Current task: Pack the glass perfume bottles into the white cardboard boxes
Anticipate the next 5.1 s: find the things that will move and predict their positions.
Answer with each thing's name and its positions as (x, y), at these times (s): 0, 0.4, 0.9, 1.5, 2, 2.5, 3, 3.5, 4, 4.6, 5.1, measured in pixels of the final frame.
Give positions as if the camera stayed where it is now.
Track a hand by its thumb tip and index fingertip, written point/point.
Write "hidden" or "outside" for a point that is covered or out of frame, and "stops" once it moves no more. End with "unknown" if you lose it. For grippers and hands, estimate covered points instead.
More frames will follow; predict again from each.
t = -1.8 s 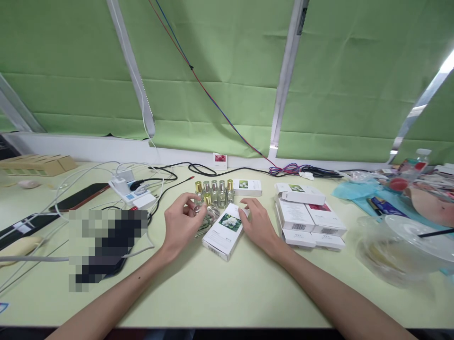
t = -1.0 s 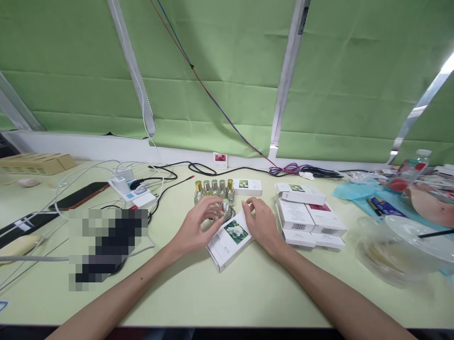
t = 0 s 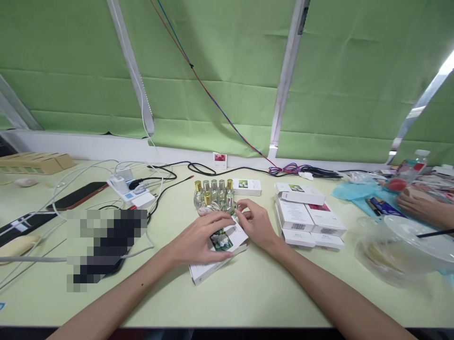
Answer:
white perfume box with green floral picture: (219, 252) (215, 255) (211, 257) (211, 257) (211, 257) (216, 248) (219, 241) (220, 236) stops
round glass perfume bottle with silver cap: (228, 205) (228, 205) (228, 205) (229, 205) (235, 211) (238, 212) (246, 206) (247, 205) (244, 208) (239, 211) (237, 212)
left hand: (230, 252)/(237, 227) (229, 254)/(240, 220) (229, 252)/(240, 222) (228, 248)/(226, 236) (228, 247)/(225, 234) (227, 251)/(227, 227) (229, 240)/(228, 224) (229, 235)/(227, 217) (230, 236)/(227, 216) (229, 231)/(226, 215) (228, 231)/(225, 216)
right hand: (237, 211)/(235, 206) (238, 209)/(234, 204) (235, 212)/(231, 208) (234, 218)/(235, 191) (232, 217)/(237, 197) (236, 213)/(241, 190) (244, 209)/(249, 188) (249, 202)/(255, 187) (245, 203)/(253, 190) (240, 206)/(247, 194) (238, 206)/(245, 195)

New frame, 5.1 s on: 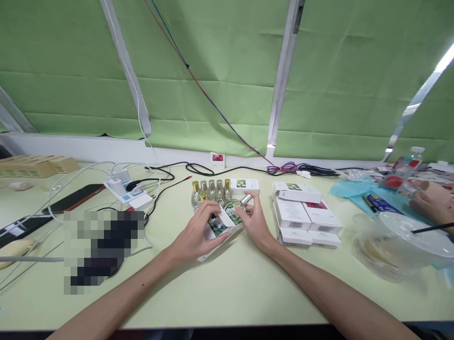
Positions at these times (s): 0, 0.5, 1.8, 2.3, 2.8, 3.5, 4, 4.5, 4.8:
right hand: (235, 206)/(242, 194) (237, 203)/(241, 196) (236, 203)/(240, 196) (236, 203)/(239, 196) (235, 203)/(239, 196) (242, 199)/(247, 192) (242, 200)/(245, 191) (240, 202)/(243, 191) (239, 203)/(242, 193)

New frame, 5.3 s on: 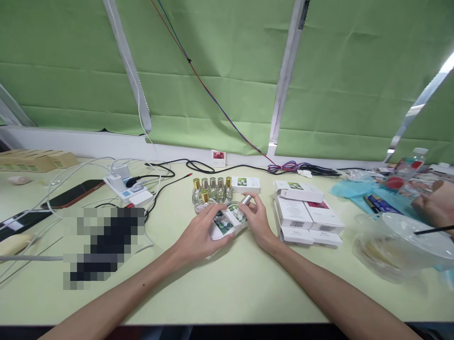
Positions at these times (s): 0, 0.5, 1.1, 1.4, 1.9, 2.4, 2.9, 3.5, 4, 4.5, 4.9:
right hand: (238, 202)/(242, 196) (239, 202)/(242, 198) (244, 200)/(242, 200) (245, 200)/(242, 200) (248, 198)/(242, 200) (246, 197)/(241, 200) stops

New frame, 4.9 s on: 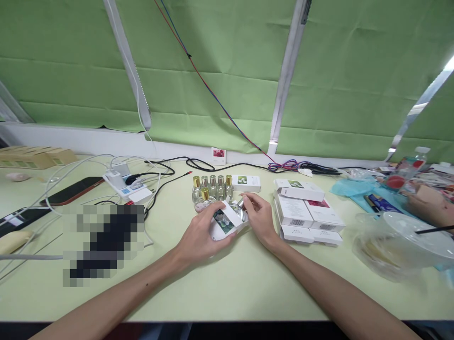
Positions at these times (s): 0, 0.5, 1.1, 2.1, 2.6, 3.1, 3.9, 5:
right hand: (244, 196)/(239, 197) (242, 197)/(238, 198) (241, 198)/(237, 201) (239, 199)/(236, 201) (236, 203)/(235, 202) (234, 206)/(234, 207) (231, 209)/(233, 210) (231, 210)/(229, 212)

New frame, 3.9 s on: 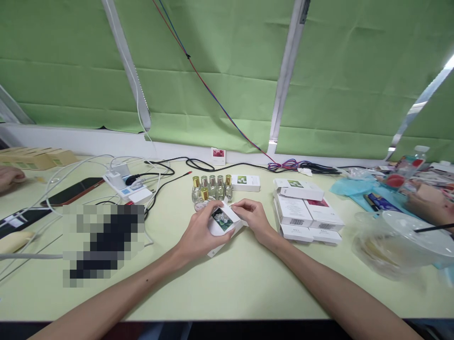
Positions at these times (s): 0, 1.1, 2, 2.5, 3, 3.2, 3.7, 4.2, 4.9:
white perfume box with green floral picture: (219, 229) (219, 228) (220, 229) (219, 229) (219, 228) (220, 228) (224, 227) (228, 221) (228, 216)
left hand: (230, 230)/(224, 207) (230, 229)/(224, 206) (231, 229)/(224, 207) (231, 229)/(224, 207) (231, 229)/(224, 207) (232, 229)/(224, 207) (234, 230)/(224, 206) (233, 226)/(217, 202) (231, 223)/(212, 200)
right hand: (231, 209)/(232, 209) (230, 209)/(229, 211) (230, 209)/(228, 212) (229, 209)/(227, 212) (230, 210)/(234, 198) (229, 207)/(233, 201) (234, 204)/(235, 198) (241, 197)/(240, 191) (243, 194)/(236, 189)

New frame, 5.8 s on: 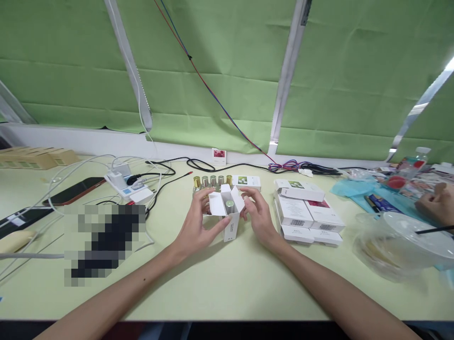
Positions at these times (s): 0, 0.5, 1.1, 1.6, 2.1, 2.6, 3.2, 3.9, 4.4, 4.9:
left hand: (227, 216)/(216, 191) (225, 215)/(217, 192) (226, 215)/(219, 199) (225, 214)/(220, 202) (226, 216)/(224, 203) (226, 216)/(226, 202) (226, 217)/(229, 203) (226, 217)/(230, 204) (226, 216)/(230, 205) (225, 217)/(227, 209)
right hand: (244, 198)/(239, 192) (238, 206)/(230, 199) (238, 207)/(230, 198) (239, 207)/(227, 202) (239, 206)/(228, 200) (239, 207)/(229, 200) (239, 206)/(230, 199) (238, 206)/(230, 200) stops

